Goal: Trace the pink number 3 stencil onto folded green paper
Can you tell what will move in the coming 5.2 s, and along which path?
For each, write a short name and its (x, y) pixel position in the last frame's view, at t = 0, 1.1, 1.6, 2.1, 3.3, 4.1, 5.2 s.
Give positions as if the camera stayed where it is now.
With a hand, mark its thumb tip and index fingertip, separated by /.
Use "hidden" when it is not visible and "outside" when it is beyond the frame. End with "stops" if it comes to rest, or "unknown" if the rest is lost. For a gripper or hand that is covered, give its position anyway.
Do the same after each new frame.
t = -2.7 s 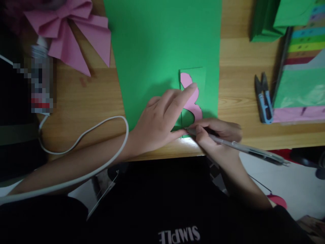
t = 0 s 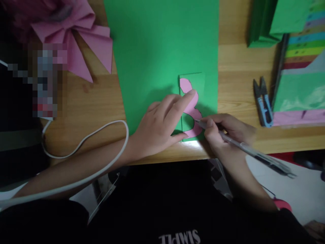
pink number 3 stencil: (192, 108) (190, 110) (185, 110) (188, 109) (248, 96) (244, 94) (244, 94)
clear gel pen: (246, 150) (310, 153) (260, 168) (275, 157) (298, 151) (298, 151) (247, 98)
small folded green paper: (193, 106) (192, 110) (192, 110) (192, 110) (192, 110) (195, 108) (180, 122)
left hand: (192, 132)/(197, 95) (182, 125)/(190, 88) (177, 114)/(182, 87) (182, 111)/(189, 80) (175, 118)/(168, 91) (190, 119)/(190, 103) (167, 111)/(176, 107)
right hand: (204, 121)/(200, 124) (258, 108)/(222, 110) (209, 122)/(199, 113) (231, 114)/(212, 107) (270, 113)/(256, 113) (205, 131)/(202, 115) (206, 73)/(190, 87)

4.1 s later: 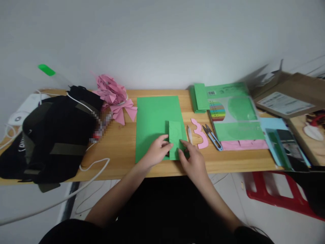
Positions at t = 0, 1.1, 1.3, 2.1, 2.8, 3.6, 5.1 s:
clear gel pen: (190, 136) (182, 128) (187, 125) (188, 131) (190, 131) (192, 131) (186, 144)
small folded green paper: (176, 140) (168, 149) (168, 150) (170, 150) (170, 150) (171, 151) (167, 146)
left hand: (172, 144)/(172, 136) (158, 138)/(164, 137) stops
right hand: (180, 150)/(179, 142) (169, 121)/(167, 127) (173, 120)/(170, 130) (170, 130)/(167, 133) stops

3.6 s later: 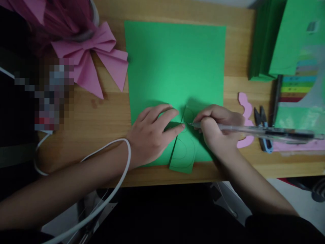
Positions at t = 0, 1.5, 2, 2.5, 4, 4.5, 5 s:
clear gel pen: (255, 131) (215, 136) (215, 136) (215, 136) (215, 136) (215, 136) (213, 125)
small folded green paper: (185, 140) (179, 130) (179, 130) (179, 130) hidden (294, 17) (317, 29)

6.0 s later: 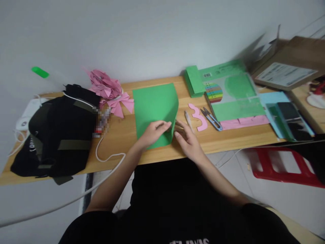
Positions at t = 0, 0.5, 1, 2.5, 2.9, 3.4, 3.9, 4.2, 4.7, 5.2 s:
green paper sheet: hidden hidden hidden (181, 129) (180, 128) (182, 126) (191, 142) (209, 141) (186, 130) (153, 88)
stack of large green sheets: (156, 112) (156, 108) (158, 108) (158, 107) (157, 107) (156, 132) stops
left hand: (172, 122)/(171, 130) (175, 123)/(167, 130) (175, 124)/(169, 130) (175, 126)/(166, 132) (174, 126)/(165, 133) (167, 115)/(170, 129) unknown
right hand: (175, 132)/(174, 119) (176, 133)/(173, 120) (177, 133)/(175, 121) (183, 126)/(180, 126) (183, 126)/(182, 127) (182, 129)/(173, 116) (235, 95)/(222, 103) (240, 63)/(221, 87) (187, 101)/(193, 106) (180, 55)/(185, 69)

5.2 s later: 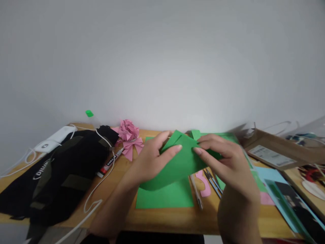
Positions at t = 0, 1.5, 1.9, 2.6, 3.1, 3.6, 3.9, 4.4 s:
green paper sheet: (175, 161) (181, 165) (183, 163) stops
left hand: (180, 145)/(179, 142) (184, 146)/(184, 153) (187, 146)/(185, 155) (188, 146)/(186, 156) (188, 146)/(186, 156) (188, 146)/(185, 157) (187, 144)/(182, 157) (188, 146)/(186, 157)
right hand: (196, 149)/(198, 156) (188, 149)/(191, 155) (190, 150)/(193, 158) (191, 151)/(194, 157) (191, 150)/(194, 158) (191, 150)/(195, 158) (192, 150)/(195, 158) (191, 149)/(191, 148)

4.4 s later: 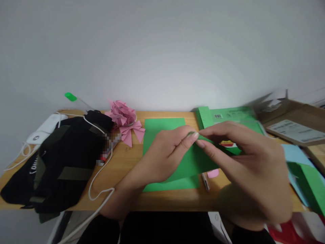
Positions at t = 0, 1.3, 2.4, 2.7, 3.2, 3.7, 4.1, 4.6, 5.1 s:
green paper sheet: (192, 160) (192, 151) (195, 153) (195, 154) (197, 177) (186, 236) (182, 205) (184, 205) (160, 187)
left hand: (197, 134)/(194, 148) (194, 132)/(195, 136) (196, 133)/(195, 136) (195, 131)/(195, 138) (199, 158)/(190, 163) (194, 177)/(171, 183) (179, 162)/(173, 167) (182, 163)/(169, 170) (179, 168)/(176, 164)
right hand: (202, 139)/(202, 138) (206, 131)/(207, 135) (208, 130)/(211, 133) (208, 131)/(209, 133) (209, 152)/(209, 155) (196, 182)/(203, 181) (182, 172)/(188, 171) (184, 163)/(186, 164) (197, 167)/(201, 173)

